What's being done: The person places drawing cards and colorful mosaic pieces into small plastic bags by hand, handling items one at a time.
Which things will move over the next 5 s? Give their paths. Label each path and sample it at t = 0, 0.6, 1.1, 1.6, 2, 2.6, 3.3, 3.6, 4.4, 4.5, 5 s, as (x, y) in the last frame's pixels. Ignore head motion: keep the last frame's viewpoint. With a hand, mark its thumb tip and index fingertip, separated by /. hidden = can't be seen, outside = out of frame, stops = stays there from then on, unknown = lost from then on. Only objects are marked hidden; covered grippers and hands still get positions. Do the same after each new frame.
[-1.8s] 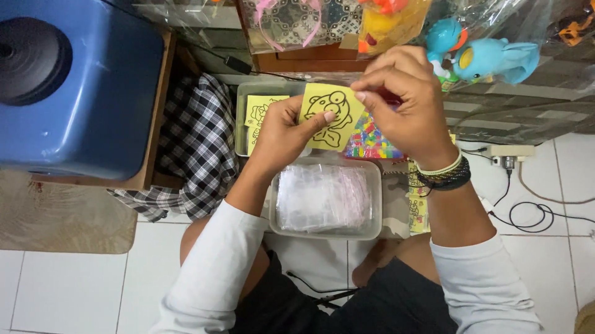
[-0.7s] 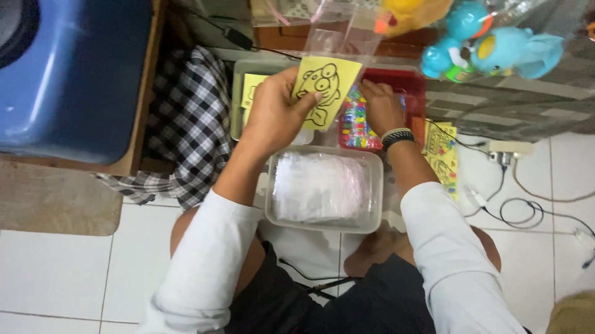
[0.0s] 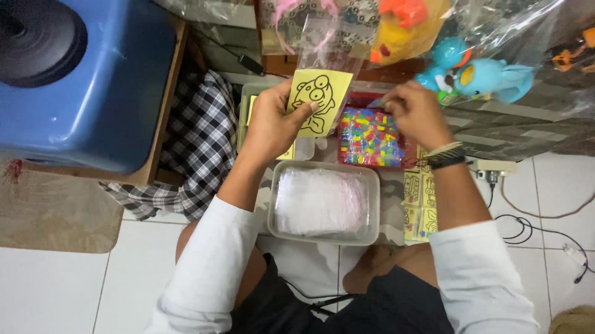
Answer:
yellow fish drawing card: (316, 101) (345, 118) (344, 116) (339, 119) (292, 84) (282, 79) (312, 99) (348, 118) (343, 121) stops
small clear plastic bag: (323, 78) (361, 100) (360, 97) (351, 101) (295, 71) (284, 68) (319, 79) (359, 101) (352, 104) (348, 101) (354, 100)
strip of colorful mosaic pieces: (379, 103) (388, 95) (403, 83) (337, 135) (300, 103) (285, 99) (316, 121) (348, 133) (343, 145) stops
thin wooden stick: hidden hidden hidden hidden hidden hidden (404, 68) (439, 79) hidden hidden hidden
left hand: (316, 107)/(314, 99) (339, 126)/(335, 121) (338, 125)/(338, 117) (336, 129)/(338, 121) (288, 94)/(285, 78) (276, 90)/(272, 73) (306, 108)/(304, 97) (341, 126)/(342, 116) (339, 130)/(341, 116) (335, 127)/(333, 120) (338, 125)/(341, 115)
right hand: (391, 106)/(388, 104) (392, 125)/(393, 121) (402, 78)/(405, 74) (371, 93)/(368, 82) (346, 107)/(342, 104) (324, 121)/(328, 123) (404, 71)/(422, 49) (445, 76)/(479, 57) (358, 103)/(358, 96) (366, 99)/(354, 91) (376, 101)/(375, 96)

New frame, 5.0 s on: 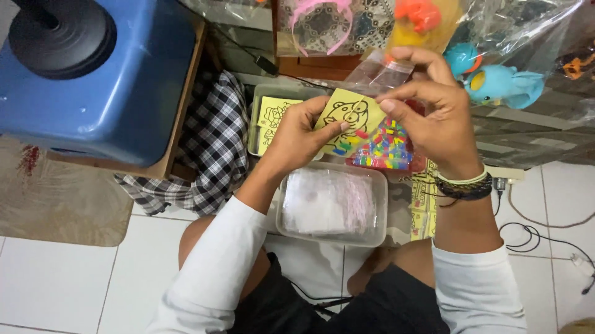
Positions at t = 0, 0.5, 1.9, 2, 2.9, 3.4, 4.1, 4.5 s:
yellow fish drawing card: (349, 121) (356, 133) (353, 124) (349, 121) (345, 122) (343, 131) (376, 130) (502, 173)
small clear plastic bag: (361, 104) (362, 116) (356, 109) (352, 106) (350, 108) (343, 129) (376, 130) (502, 173)
strip of colorful mosaic pieces: (350, 143) (364, 150) (358, 142) (354, 139) (349, 134) (346, 145) (383, 146) (507, 181)
left hand: (344, 128)/(347, 118) (352, 113)/(357, 112) (336, 111)/(348, 95) (333, 110)/(342, 87) (335, 115)/(345, 100) (327, 118)/(325, 110) (343, 117)/(341, 111) (327, 175)/(326, 171)
right hand: (382, 105)/(381, 100) (372, 115)/(372, 113) (389, 92)/(395, 71) (382, 101)/(414, 54) (369, 108)/(373, 92) (374, 116)/(376, 116) (407, 116)/(411, 116) (501, 181)/(517, 192)

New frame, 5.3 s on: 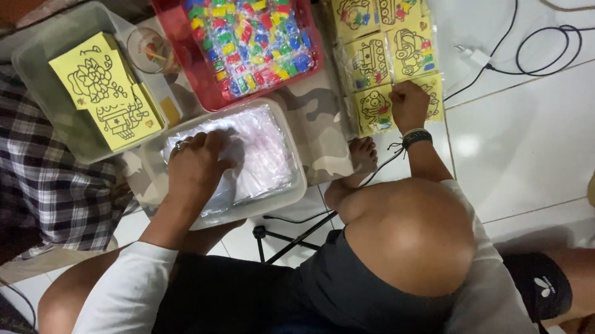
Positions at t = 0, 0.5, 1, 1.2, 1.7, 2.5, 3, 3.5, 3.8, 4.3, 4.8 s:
yellow flower drawing card: (91, 74) (91, 74) (91, 74) (91, 74) (91, 74) (91, 74) (54, 56) outside outside outside outside
small clear plastic bag: hidden (217, 157) (224, 138) (186, 160) (126, 129) outside outside outside (52, 126) (61, 143) (46, 150)
left hand: (228, 165)/(218, 144) (230, 162)/(226, 150) (211, 150)/(218, 150) (173, 160)/(182, 149) (138, 148)/(145, 134) outside outside outside (76, 143)/(73, 136) (82, 159)/(83, 156) (77, 176)/(89, 164)
right hand: (390, 92)/(393, 91) (411, 16)/(410, 4) (203, 159)/(186, 138) (198, 172)/(181, 152) (114, 84)/(117, 87) (121, 96)/(112, 86) (136, 90)/(103, 55) outside outside outside outside

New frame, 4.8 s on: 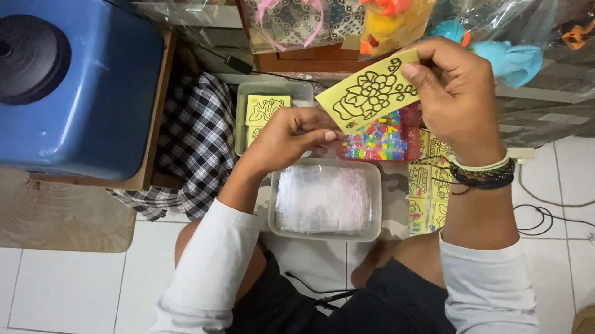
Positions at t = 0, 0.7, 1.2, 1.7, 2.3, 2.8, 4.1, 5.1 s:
yellow flower drawing card: (372, 92) (321, 140) (311, 141) (302, 118) (294, 113) (300, 107) (327, 128) (269, 93)
small clear plastic bag: (330, 119) (326, 119) (319, 120) (309, 98) (301, 88) (306, 86) (340, 111) (271, 82)
strip of colorful mosaic pieces: hidden hidden hidden hidden hidden (383, 78) (358, 106) (276, 85)
left hand: (333, 135)/(337, 133) (331, 123)/(332, 123) (321, 124)/(322, 108) (296, 122)/(297, 109) (289, 118)/(289, 101) (295, 113)/(295, 93) (326, 139)/(327, 123) (268, 100)/(259, 82)
right hand: (408, 69)/(401, 64) (327, 124)/(329, 115) (338, 120)/(339, 116) (375, 92)/(372, 87) (350, 126)/(344, 123) (392, 81)/(402, 74) (374, 109)/(380, 101) (336, 110)/(332, 109)

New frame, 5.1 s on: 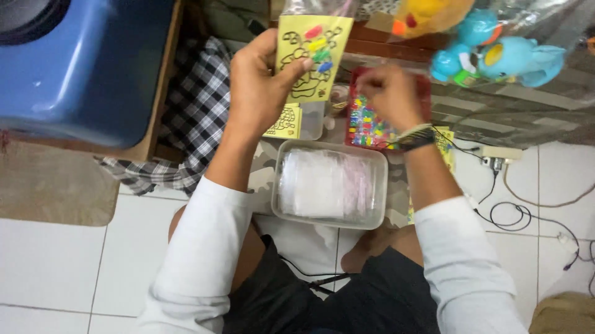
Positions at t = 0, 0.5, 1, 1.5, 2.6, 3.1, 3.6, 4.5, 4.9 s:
yellow flower drawing card: (311, 58) (310, 50) (316, 57) (353, 75) (379, 99) (374, 100) (368, 99) (379, 100) (371, 87)
small clear plastic bag: (314, 45) (312, 41) (319, 34) (365, 52) (391, 80) (382, 79) (375, 78) (384, 79) (375, 68)
strip of colorful mosaic pieces: (319, 49) (312, 44) (321, 49) (364, 71) (389, 99) (372, 114) (365, 112) (375, 119) (369, 106)
left hand: (306, 66)/(301, 43) (309, 60)/(304, 39) (310, 65)/(307, 43) (344, 84)/(347, 62) (369, 99)/(365, 97) (371, 100)/(377, 76) (364, 70)/(375, 74) (363, 84)/(378, 62) (355, 72)/(366, 43)
right hand: (364, 90)/(361, 88) (341, 111)/(348, 91) (353, 88)/(351, 83) (495, 15)/(529, 3) (424, 78)/(400, 66) (412, 81)/(413, 78) (394, 75)/(400, 60) (431, 45)/(416, 64) (394, 72)/(403, 45)

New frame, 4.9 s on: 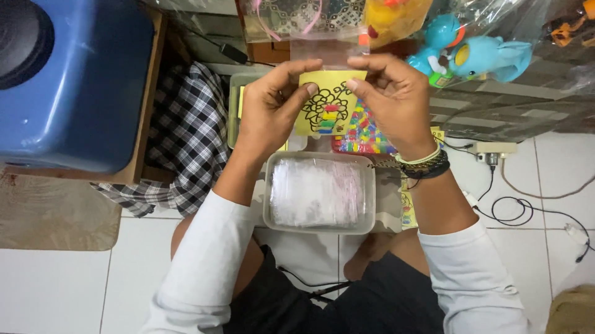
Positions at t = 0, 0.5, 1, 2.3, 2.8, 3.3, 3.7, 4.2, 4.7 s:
yellow flower drawing card: (328, 102) (326, 107) (338, 120) (467, 173) (417, 180) (401, 173) (401, 173) hidden hidden
small clear plastic bag: (329, 85) (328, 99) (338, 120) (467, 173) (417, 180) (401, 173) (401, 173) hidden hidden
strip of colorful mosaic pieces: (328, 120) (326, 118) (342, 136) (471, 177) (418, 188) (404, 181) (404, 181) hidden hidden
small clear plastic bag: hidden hidden hidden hidden hidden hidden (294, 182) (333, 155) (325, 117)
left hand: (314, 91)/(318, 65) (311, 92)/(311, 85) (315, 104)/(314, 100) (294, 193)/(290, 182) (292, 190)/(297, 173) (294, 197)/(294, 179) (292, 184)/(300, 180) (310, 145)/(313, 146) (314, 132)/(317, 135)
right hand: (350, 87)/(353, 62) (353, 92)/(354, 86) (360, 95)/(363, 88) (482, 185)/(485, 187) (426, 182)/(428, 182) (420, 172)/(429, 164) (470, 110)/(478, 114) (351, 131)/(350, 122) (353, 102)/(351, 93)

